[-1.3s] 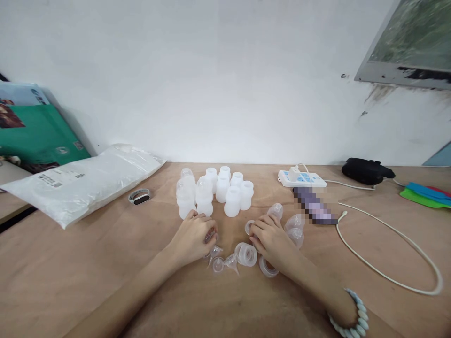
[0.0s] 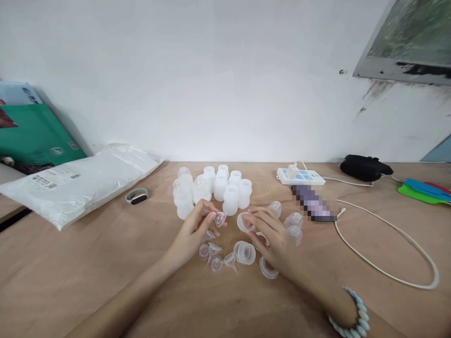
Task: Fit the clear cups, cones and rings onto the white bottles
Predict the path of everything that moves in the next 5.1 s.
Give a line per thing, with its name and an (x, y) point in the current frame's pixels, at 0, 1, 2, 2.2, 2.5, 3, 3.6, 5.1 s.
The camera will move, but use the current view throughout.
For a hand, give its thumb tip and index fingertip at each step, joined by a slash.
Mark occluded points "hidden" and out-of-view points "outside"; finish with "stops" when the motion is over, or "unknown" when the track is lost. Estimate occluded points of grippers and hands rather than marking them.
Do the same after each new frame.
clear cone: (221, 220) (237, 233) (240, 248) (240, 247) (236, 243) (253, 235) (256, 230) (247, 221)
clear screw ring: (244, 223) (237, 233) (232, 247) (231, 246) (228, 242) (245, 235) (248, 229) (241, 224)
white bottle: (202, 180) (202, 180) (202, 180) (202, 180) (202, 180) (202, 180) (202, 179) (235, 235)
left hand: (218, 212)/(216, 215) (241, 242)/(239, 226) (245, 263)/(231, 242) (243, 265)/(229, 240) (243, 260)/(227, 239) (212, 175)/(212, 179) (214, 183)/(205, 176) (243, 251)/(244, 221)
right hand: (251, 229)/(238, 218) (244, 237)/(247, 233) (244, 242)/(257, 260) (245, 241)/(259, 260) (239, 253)/(244, 241) (243, 246)/(243, 224) (246, 240)/(245, 220) (246, 234)/(247, 202)

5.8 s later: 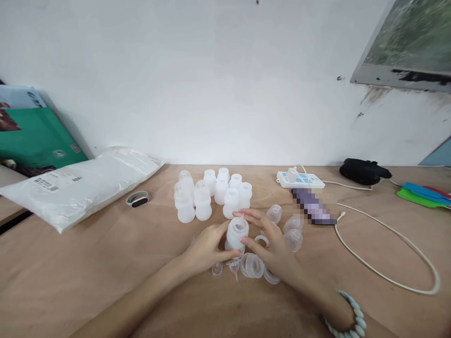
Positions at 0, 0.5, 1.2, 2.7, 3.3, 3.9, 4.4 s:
clear cone: (240, 225) (239, 225) (252, 229) (253, 230) (254, 230) (257, 233) (256, 234)
clear screw ring: (239, 228) (238, 227) (244, 230) (248, 232) (247, 232) (251, 234) (250, 236)
white bottle: (235, 239) (235, 239) (223, 233) (226, 234) (225, 234) (230, 240) (231, 241)
left hand: (244, 254)/(244, 227) (243, 254)/(243, 230) (232, 250)/(233, 232) (235, 251)/(235, 241) (236, 251)/(235, 241) (238, 253)/(235, 228) (239, 255)/(237, 231)
right hand: (241, 238)/(241, 212) (237, 240)/(239, 213) (243, 240)/(241, 219) (245, 241)/(246, 223) (245, 242)/(243, 224) (252, 233)/(245, 221) (251, 238)/(246, 210)

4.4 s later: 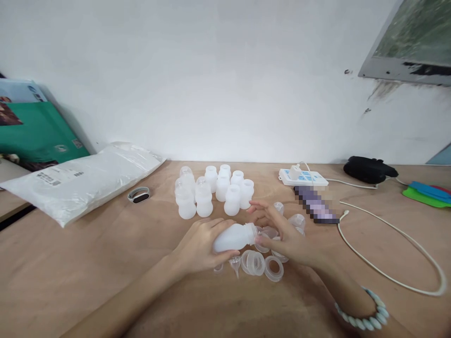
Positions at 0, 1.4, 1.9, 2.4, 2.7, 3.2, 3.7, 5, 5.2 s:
clear cone: (258, 232) (261, 235) (257, 228) (262, 234) (256, 224) (253, 220) (255, 219) (221, 202) (212, 197)
clear screw ring: (252, 234) (254, 237) (249, 230) (254, 237) (248, 225) (245, 221) (246, 223) (219, 205) (212, 201)
white bottle: (233, 238) (233, 241) (229, 236) (236, 239) (231, 230) (228, 227) (227, 229) (213, 213) (210, 206)
clear cup: hidden hidden hidden hidden hidden (272, 224) (256, 220) (221, 200) (212, 196)
left hand: (240, 252)/(238, 228) (241, 255)/(240, 229) (237, 251)/(236, 225) (240, 247)/(241, 223) (231, 236)/(234, 215) (229, 232)/(230, 213) (231, 234)/(230, 214) (222, 217)/(219, 202) (219, 211)/(214, 200)
right hand: (252, 236)/(248, 208) (252, 229)/(250, 236) (248, 244)/(242, 222) (249, 237)/(255, 237) (259, 220)/(250, 214) (266, 223)/(269, 227) (261, 219)/(256, 210) (263, 220)/(260, 209) (261, 221)/(257, 214)

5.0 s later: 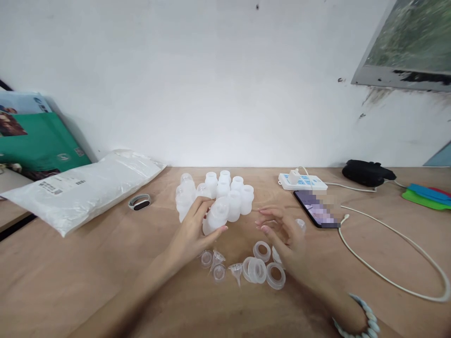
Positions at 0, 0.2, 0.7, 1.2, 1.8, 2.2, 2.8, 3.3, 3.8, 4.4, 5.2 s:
clear cone: (221, 207) (213, 203) (218, 208) (208, 200) hidden hidden hidden hidden hidden hidden hidden
clear screw ring: (220, 211) (213, 207) (217, 211) (209, 205) (206, 200) (205, 199) (205, 196) stops
white bottle: (214, 219) (211, 212) (214, 219) (210, 221) (208, 214) (205, 209) stops
clear cup: (221, 207) (213, 202) (219, 207) (208, 199) (205, 195) (204, 187) stops
clear cone: hidden (217, 242) (217, 242) (217, 242) (217, 242) (217, 242) (217, 242) (218, 242) (221, 222) (242, 239) (241, 238)
clear screw ring: (261, 251) (261, 251) (261, 251) (261, 251) (261, 251) (261, 251) (261, 251) (262, 251) (253, 229) (243, 240) (241, 237)
left hand: (223, 223)/(220, 208) (220, 217)/(215, 206) (221, 223)/(217, 205) (216, 221)/(210, 198) (214, 219)/(219, 198) (204, 211)/(212, 191) (209, 214)/(219, 204) (222, 242)/(223, 245) (218, 217)/(224, 212) (244, 245)/(246, 235) (244, 244)/(245, 233)
right hand: (263, 225)/(261, 215) (262, 227)/(258, 220) (259, 229)/(255, 229) (260, 228)/(256, 230) (260, 227)/(256, 230) (259, 229)/(255, 232) (263, 222)/(259, 225) (264, 251)/(258, 244) (257, 235)/(254, 226) (247, 247)/(241, 234) (247, 239)/(249, 248)

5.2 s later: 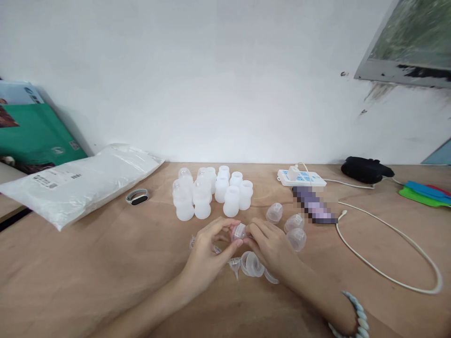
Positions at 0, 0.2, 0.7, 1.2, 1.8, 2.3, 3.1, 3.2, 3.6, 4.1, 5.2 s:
clear cone: (239, 233) (242, 237) (245, 241) (247, 238) (258, 232) (259, 229) (255, 231) (256, 232) (258, 232) (256, 231) hidden
clear screw ring: (240, 232) (239, 238) (237, 240) (237, 237) (249, 231) (251, 229) (248, 231) (248, 232) (250, 234) (248, 231) (255, 240)
white bottle: (231, 202) (231, 202) (231, 202) (231, 202) (232, 202) (233, 203) (225, 234) (226, 235) (230, 238) (229, 237) (240, 243)
left hand: (242, 239)/(243, 228) (249, 252)/(247, 227) (246, 257)/(238, 234) (247, 255)/(241, 236) (228, 211)/(235, 189) (236, 209)/(236, 187) (231, 248)/(235, 221) (231, 247)/(233, 221) (239, 252)/(241, 225) (237, 247)/(240, 223) (236, 247)/(250, 228)
right hand: (245, 234)/(247, 243) (246, 236)/(250, 247) (246, 240)/(257, 254) (236, 264)/(237, 232) (245, 242)/(245, 224) (247, 239)/(247, 222) (251, 236)/(238, 223) (250, 237)/(239, 223) (249, 230)/(247, 225) (253, 221)/(248, 214) (248, 226)/(254, 244)

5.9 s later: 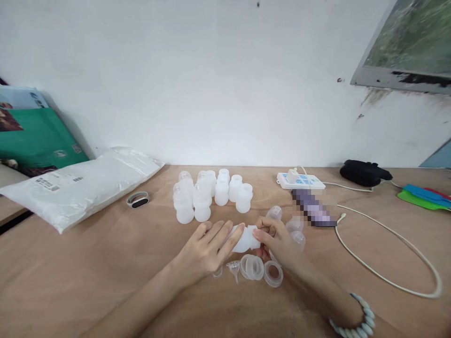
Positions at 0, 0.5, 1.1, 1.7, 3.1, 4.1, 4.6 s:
clear cone: hidden (263, 235) (256, 224) (252, 218) (257, 224) (126, 169) hidden
clear screw ring: (254, 237) (254, 236) (246, 226) (242, 221) (247, 227) (136, 176) hidden
white bottle: (239, 240) (238, 240) (231, 230) (226, 228) (229, 234) (154, 187) hidden
clear cup: (297, 223) (297, 223) (284, 213) (273, 203) (256, 224) (126, 169) hidden
left hand: (234, 243)/(245, 227) (238, 248)/(244, 224) (232, 236)/(233, 217) (230, 234)/(232, 211) (236, 243)/(239, 215) (155, 184)/(143, 179) unknown
right hand: (247, 230)/(255, 239) (248, 240)/(251, 233) (274, 208)/(272, 200) (283, 200)/(276, 194) (260, 225)/(256, 217) (275, 212)/(271, 204) (275, 211)/(271, 204)

